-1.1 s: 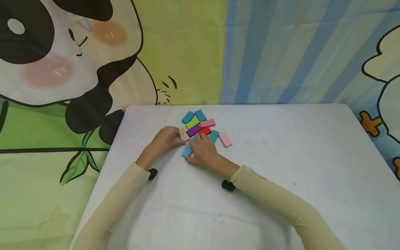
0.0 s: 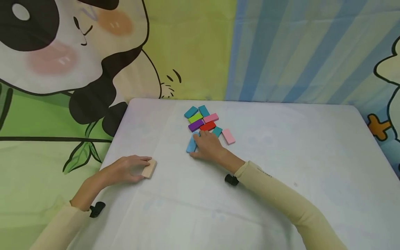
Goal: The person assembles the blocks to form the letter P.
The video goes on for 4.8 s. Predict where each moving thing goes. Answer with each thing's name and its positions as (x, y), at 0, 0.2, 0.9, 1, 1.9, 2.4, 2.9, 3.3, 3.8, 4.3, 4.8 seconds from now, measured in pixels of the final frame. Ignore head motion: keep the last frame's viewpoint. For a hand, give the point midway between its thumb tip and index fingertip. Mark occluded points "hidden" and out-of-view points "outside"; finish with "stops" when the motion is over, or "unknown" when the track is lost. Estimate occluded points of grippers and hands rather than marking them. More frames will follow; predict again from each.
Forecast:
natural wood block: (149, 168) (147, 173) stops
long light blue block: (193, 143) (193, 143) (164, 150) (159, 152) (155, 153) stops
right hand: (191, 147) (191, 148) (162, 153) (156, 155) (153, 160) (153, 161) (154, 161) (155, 160) (157, 157) (165, 137) (189, 127)

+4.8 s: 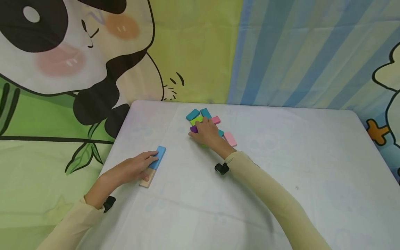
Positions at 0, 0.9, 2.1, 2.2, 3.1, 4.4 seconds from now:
purple block: (195, 128) (191, 130) (164, 139) stops
left hand: (151, 168) (151, 169) (151, 168) (151, 168) (152, 164) (156, 162)
right hand: (191, 129) (188, 131) (161, 142) (160, 142) (161, 143) (192, 123)

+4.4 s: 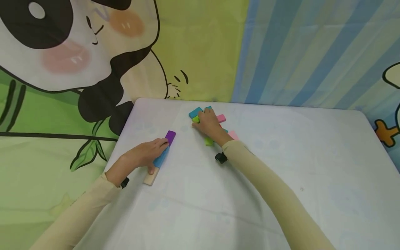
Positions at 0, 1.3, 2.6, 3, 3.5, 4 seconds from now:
lime green rectangular block: (197, 119) (183, 122) (174, 125) stops
right hand: (195, 122) (182, 125) (172, 127) (173, 129) (173, 130) (188, 112)

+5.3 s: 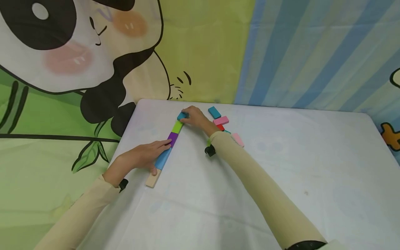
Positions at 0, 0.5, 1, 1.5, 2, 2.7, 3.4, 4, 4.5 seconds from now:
teal block: (214, 112) (214, 112) (214, 112) (214, 112) (214, 113) (209, 111) (193, 117) stops
right hand: (179, 115) (178, 116) (179, 117) (184, 110) (216, 109) (206, 112) (190, 120) (190, 118) (217, 119)

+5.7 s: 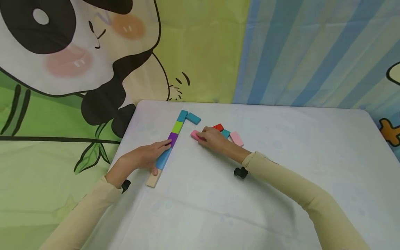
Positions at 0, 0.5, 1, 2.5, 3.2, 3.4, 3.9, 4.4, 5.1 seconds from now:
bright pink block: (197, 136) (203, 126) stops
red block: (218, 128) (218, 128) (218, 128) (205, 136) (204, 150) (207, 153) (210, 144) (209, 141) (208, 140)
right hand: (195, 138) (201, 132) (200, 133) (202, 137) (198, 153) (201, 155) (206, 148) (205, 144) (206, 139)

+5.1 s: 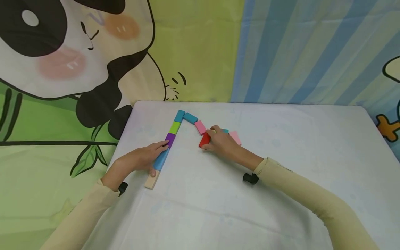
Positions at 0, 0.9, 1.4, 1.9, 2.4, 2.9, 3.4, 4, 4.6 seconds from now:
pale pink block: (235, 138) (236, 135) (206, 159) (198, 160) (196, 155) stops
teal block: (225, 132) (225, 132) (225, 132) (225, 132) (225, 132) (225, 132) (224, 135) (228, 140) (216, 142)
right hand: (203, 139) (234, 135) (204, 163) (199, 161) (199, 157) (198, 156) (218, 136) (229, 142) (215, 146)

